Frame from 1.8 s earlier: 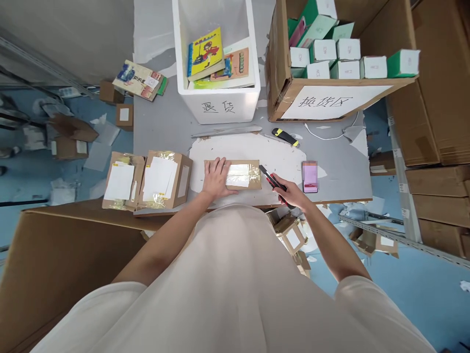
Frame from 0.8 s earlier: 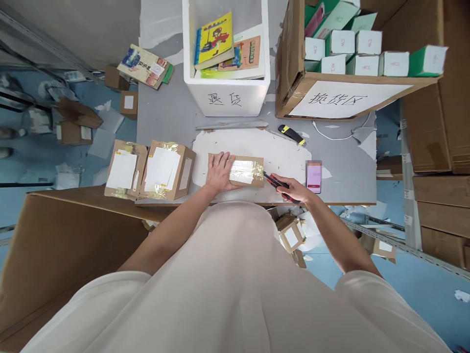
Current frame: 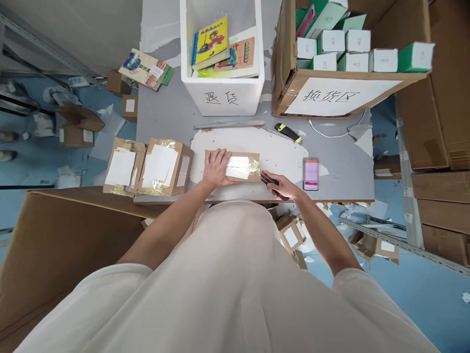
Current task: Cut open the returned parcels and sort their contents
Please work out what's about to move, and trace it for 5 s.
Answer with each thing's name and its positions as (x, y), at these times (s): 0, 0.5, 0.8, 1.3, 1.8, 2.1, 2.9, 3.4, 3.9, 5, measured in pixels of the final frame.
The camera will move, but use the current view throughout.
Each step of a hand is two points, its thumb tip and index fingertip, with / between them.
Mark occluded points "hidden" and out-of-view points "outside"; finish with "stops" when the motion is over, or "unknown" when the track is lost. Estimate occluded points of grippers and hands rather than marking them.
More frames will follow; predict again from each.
small taped cardboard parcel: (233, 167) (233, 157) (241, 162) (243, 163) (235, 163) (227, 164) stops
red and black utility knife: (272, 183) (271, 178) (262, 159) (267, 179) (264, 182) (263, 158) (268, 179) (273, 175) (273, 185) (271, 179)
left hand: (239, 182)/(231, 154) (243, 169)/(223, 146) (228, 169)/(226, 159) (230, 156)/(227, 145) (220, 152)/(215, 148) (210, 173)/(200, 172) (231, 180)/(222, 150) stops
right hand: (270, 191)/(266, 175) (269, 176)/(270, 169) (259, 158)/(261, 154) (261, 181)/(263, 178) (261, 178)/(263, 176) (259, 158)/(262, 155) (263, 177)/(266, 163) (271, 176)/(266, 163) (270, 188)/(267, 173) (265, 179)/(266, 163)

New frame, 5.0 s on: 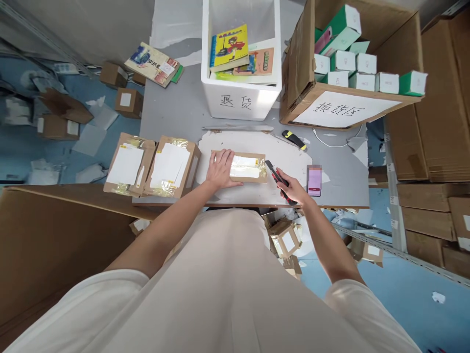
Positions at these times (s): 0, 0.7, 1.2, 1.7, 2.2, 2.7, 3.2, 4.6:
small taped cardboard parcel: (239, 166) (238, 166) (240, 167) (244, 177) (244, 176) (246, 175) (247, 171) (245, 170)
red and black utility knife: (281, 182) (286, 194) (276, 185) (275, 172) (273, 191) (279, 178) (280, 161) (246, 171)
left hand: (242, 181)/(233, 152) (242, 182)/(233, 151) (228, 185)/(208, 164) (219, 172)/(220, 173) (212, 194)/(214, 181) (219, 182)/(220, 180) (233, 190)/(237, 182) (230, 184)/(237, 181)
right hand: (276, 182)/(276, 167) (283, 197)/(279, 182) (265, 186)/(271, 180) (266, 173)/(272, 174) (265, 195)/(269, 190) (268, 179)/(274, 180) (273, 166)/(276, 165) (250, 174)/(233, 171)

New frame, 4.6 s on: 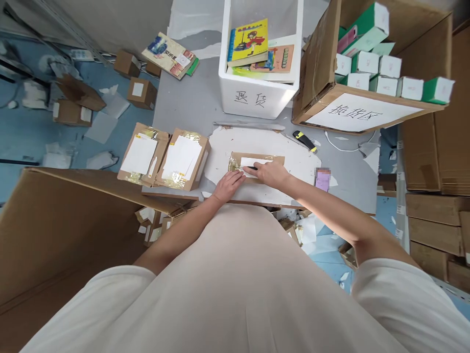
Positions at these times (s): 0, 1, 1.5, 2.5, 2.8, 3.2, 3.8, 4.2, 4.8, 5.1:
small taped cardboard parcel: (256, 168) (256, 167) (256, 168) (256, 166) (256, 167) (255, 166) (256, 166) (256, 166) (255, 156) (257, 161)
red and black utility knife: (257, 169) (315, 186) (295, 190) (304, 197) (296, 187) (292, 200) (291, 176) (288, 176) (287, 189) (275, 169)
left hand: (239, 181)/(247, 179) (241, 182)/(247, 177) (254, 186)/(253, 154) (253, 183)/(253, 153) (254, 183)/(253, 153) (254, 182)/(253, 152) (255, 183)/(253, 153) (255, 183)/(253, 153) (260, 172)/(243, 146) (248, 176)/(241, 161)
right hand: (261, 173)/(244, 168) (317, 194)/(306, 180) (293, 187)/(295, 176) (300, 197)/(298, 183) (295, 188)/(294, 174) (294, 200)/(290, 188) (294, 187)/(294, 172) (292, 189)/(290, 174) (286, 188)/(290, 180) (268, 168)/(275, 167)

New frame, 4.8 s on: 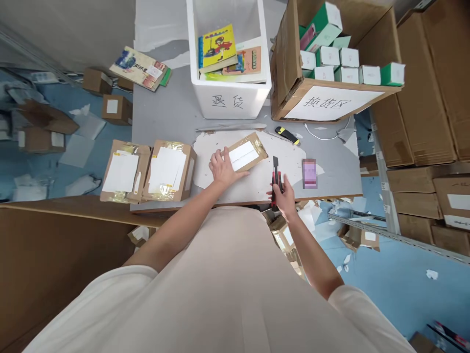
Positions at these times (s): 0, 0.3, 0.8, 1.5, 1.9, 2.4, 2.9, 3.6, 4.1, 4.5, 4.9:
small taped cardboard parcel: (240, 157) (243, 161) (243, 162) (244, 167) stops
red and black utility knife: (276, 183) (261, 166) (264, 197) (277, 161) (279, 179) (282, 177) (284, 175) (286, 184) (273, 178) (279, 185) (281, 168)
left hand: (248, 172)/(227, 149) (236, 177)/(228, 164) (235, 143)/(233, 129) (234, 181)/(224, 159) (245, 187)/(237, 156) (244, 185)/(237, 156) (244, 186)/(237, 156) (243, 185)/(238, 157) (243, 184)/(238, 157) (243, 185)/(238, 157) (242, 187)/(242, 173)
right hand: (274, 182)/(278, 174) (254, 167)/(261, 164) (262, 193)/(262, 190) (273, 168)/(277, 158) (277, 182)/(277, 167) (278, 180)/(279, 165) (280, 178)/(278, 162) (286, 189)/(279, 174) (280, 191)/(275, 175) (285, 197)/(283, 180) (285, 180)/(285, 167)

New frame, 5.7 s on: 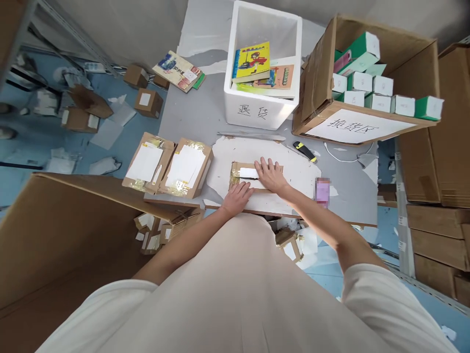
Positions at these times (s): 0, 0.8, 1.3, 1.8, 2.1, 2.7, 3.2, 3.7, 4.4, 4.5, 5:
left hand: (247, 199)/(254, 190) (256, 201)/(257, 183) (268, 184)/(274, 176) (267, 197)/(270, 175) (237, 191)/(244, 158) (232, 185)/(242, 155) (231, 184)/(241, 151) (244, 175)/(247, 151) (232, 187)/(238, 151) (232, 187)/(239, 152) unknown
right hand: (260, 176)/(255, 163) (264, 162)/(262, 159) (275, 172)/(277, 171) (281, 156)/(281, 151) (269, 175)/(262, 170) (234, 181)/(236, 178) (256, 202)/(247, 196) (275, 183)/(270, 184) (284, 188)/(281, 181) (278, 184)/(274, 178) (249, 178)/(244, 169)

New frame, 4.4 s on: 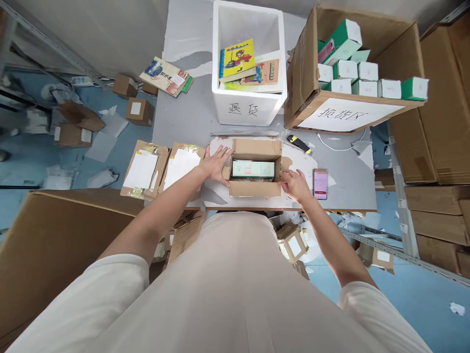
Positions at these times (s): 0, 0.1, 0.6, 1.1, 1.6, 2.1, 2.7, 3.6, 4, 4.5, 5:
small taped cardboard parcel: (255, 169) (254, 168) (254, 168) (255, 168) (255, 168) (255, 167) (257, 165) (261, 138) (261, 133) stops
green and white product box: (253, 169) (253, 169) (246, 165) (245, 166) (249, 168) (249, 166) (254, 160) (317, 150) (260, 187) (259, 191) (253, 188)
right hand: (281, 182)/(278, 175) (275, 178)/(270, 173) (246, 175)/(240, 167) (272, 175)/(267, 159) (270, 177)/(265, 162) (243, 180)/(233, 171) (263, 174)/(263, 162) (321, 180)/(344, 162) (259, 191)/(262, 183) (257, 194)/(252, 173) (258, 187)/(249, 171)

